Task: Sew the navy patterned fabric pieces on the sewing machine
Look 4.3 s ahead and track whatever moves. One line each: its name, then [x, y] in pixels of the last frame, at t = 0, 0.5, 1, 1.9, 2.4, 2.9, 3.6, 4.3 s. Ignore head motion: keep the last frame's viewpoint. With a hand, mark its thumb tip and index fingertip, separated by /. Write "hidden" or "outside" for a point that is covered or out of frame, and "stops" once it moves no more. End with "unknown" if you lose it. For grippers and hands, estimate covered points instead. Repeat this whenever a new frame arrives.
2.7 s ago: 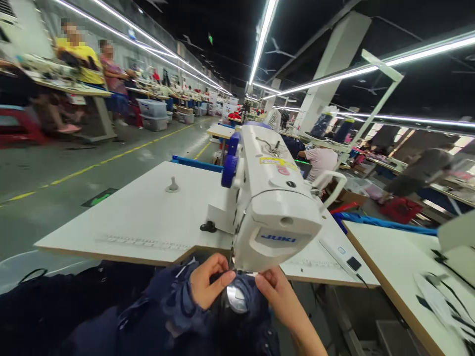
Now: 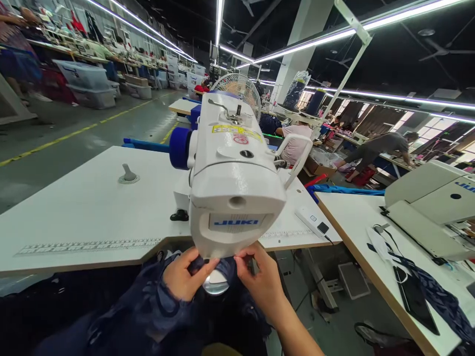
navy patterned fabric bundle: [182, 311] [179, 320] [178, 320] [181, 315] [178, 312] [177, 315] [178, 313] [160, 332]
left hand: [216, 256]/[212, 254] [216, 257]/[212, 250] [211, 252]/[212, 248] [215, 254]/[213, 250] [207, 253]/[203, 261] [207, 249]/[208, 247] [209, 246]/[211, 244] [203, 249]/[206, 251]
right hand: [239, 260]/[237, 257] [253, 254]/[244, 252] [236, 260]/[228, 257] [228, 254]/[228, 244] [239, 252]/[237, 247] [240, 252]/[239, 250] [239, 253]/[238, 250] [235, 252]/[232, 247]

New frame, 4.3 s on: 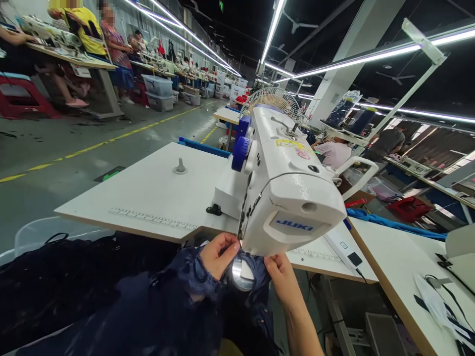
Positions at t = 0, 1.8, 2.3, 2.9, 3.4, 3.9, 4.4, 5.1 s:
navy patterned fabric bundle: [197, 302] [176, 310] [197, 306] [218, 301] [228, 299] [229, 296] [236, 294] [230, 297]
right hand: [264, 253]/[261, 248] [209, 328]/[193, 314] [309, 164]/[302, 157] [266, 270]/[263, 269] [274, 267]/[268, 265] [274, 258]/[272, 261] [271, 220]/[270, 219] [281, 219]/[277, 219]

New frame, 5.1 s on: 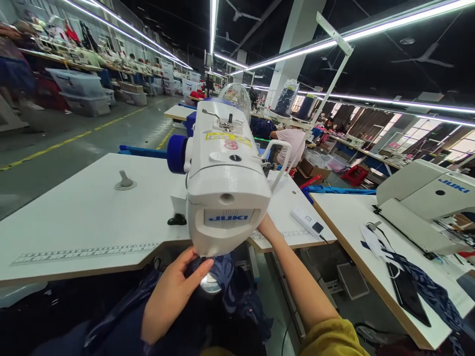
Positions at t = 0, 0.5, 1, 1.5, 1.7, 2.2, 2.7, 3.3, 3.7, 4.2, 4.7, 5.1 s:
navy patterned fabric bundle: [197, 311] [136, 318] [191, 306] [195, 315] [193, 314] [190, 315] [186, 318] [183, 319] [183, 326] [152, 343] [179, 317] [179, 320]
left hand: [210, 257]/[208, 249] [205, 268]/[206, 260] [207, 259]/[206, 256] [212, 256]/[206, 256] [212, 256]/[206, 254] [213, 256]/[208, 260] [214, 256]/[208, 254] [213, 255]/[209, 254] [211, 256]/[211, 252] [199, 259]/[200, 255] [205, 252]/[203, 245] [206, 252]/[205, 243]

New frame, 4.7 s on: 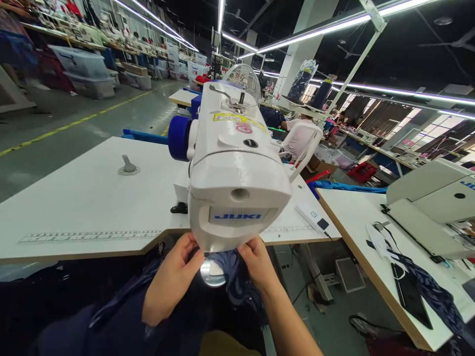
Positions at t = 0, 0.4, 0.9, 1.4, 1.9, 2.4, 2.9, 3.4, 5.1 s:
navy patterned fabric bundle: [182, 309] [181, 311] [186, 308] [144, 311] [122, 327] outside outside outside outside
left hand: [209, 245]/[207, 237] [210, 245]/[209, 234] [211, 246]/[210, 234] [203, 253]/[202, 251] [196, 252]/[193, 254] [196, 253]/[192, 257] [200, 257]/[196, 263] [173, 248]/[168, 262] unknown
right hand: [237, 243]/[241, 242] [238, 243]/[242, 243] [238, 243]/[239, 242] [235, 247]/[234, 239] [232, 250]/[232, 235] [233, 251]/[234, 243] [245, 260]/[250, 259] [262, 284]/[262, 284] outside/[142, 336]

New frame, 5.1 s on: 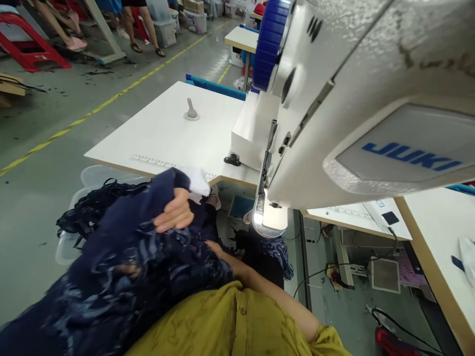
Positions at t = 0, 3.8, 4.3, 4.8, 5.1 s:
navy patterned fabric bundle: [141, 272] [178, 259] [185, 261] [182, 259] [186, 252]
right hand: [207, 261]/[201, 243] [225, 242]/[229, 218] [257, 220]/[250, 211] [257, 230]/[254, 219] [292, 228]/[285, 238]

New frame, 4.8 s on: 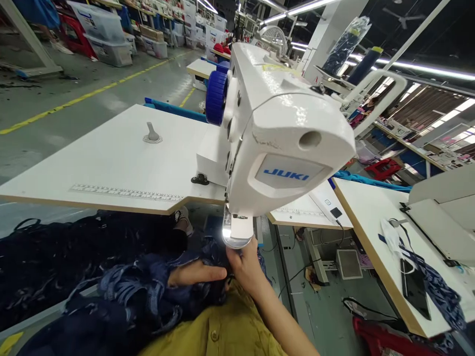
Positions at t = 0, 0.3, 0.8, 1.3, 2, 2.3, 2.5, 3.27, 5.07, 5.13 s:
navy patterned fabric bundle: [145, 297] [149, 289] [152, 296] [161, 293] [135, 300] [117, 310] [110, 311] [90, 308] [195, 240] [195, 238]
left hand: [228, 270]/[228, 278] [214, 254]/[221, 272] [223, 266]/[230, 288] [222, 277]/[217, 300] [202, 255]/[213, 269] [179, 251]/[207, 239] [185, 242]/[205, 230] [168, 226]/[183, 226] [207, 231]/[214, 217] [207, 225]/[215, 218]
right hand: [228, 247]/[225, 237] [261, 238]/[256, 249] [237, 267]/[226, 261] [274, 247]/[271, 235] [246, 280]/[238, 264] [236, 265]/[233, 262] [192, 282]/[193, 271] [256, 261]/[260, 271] [268, 205]/[267, 213] [271, 196]/[266, 202]

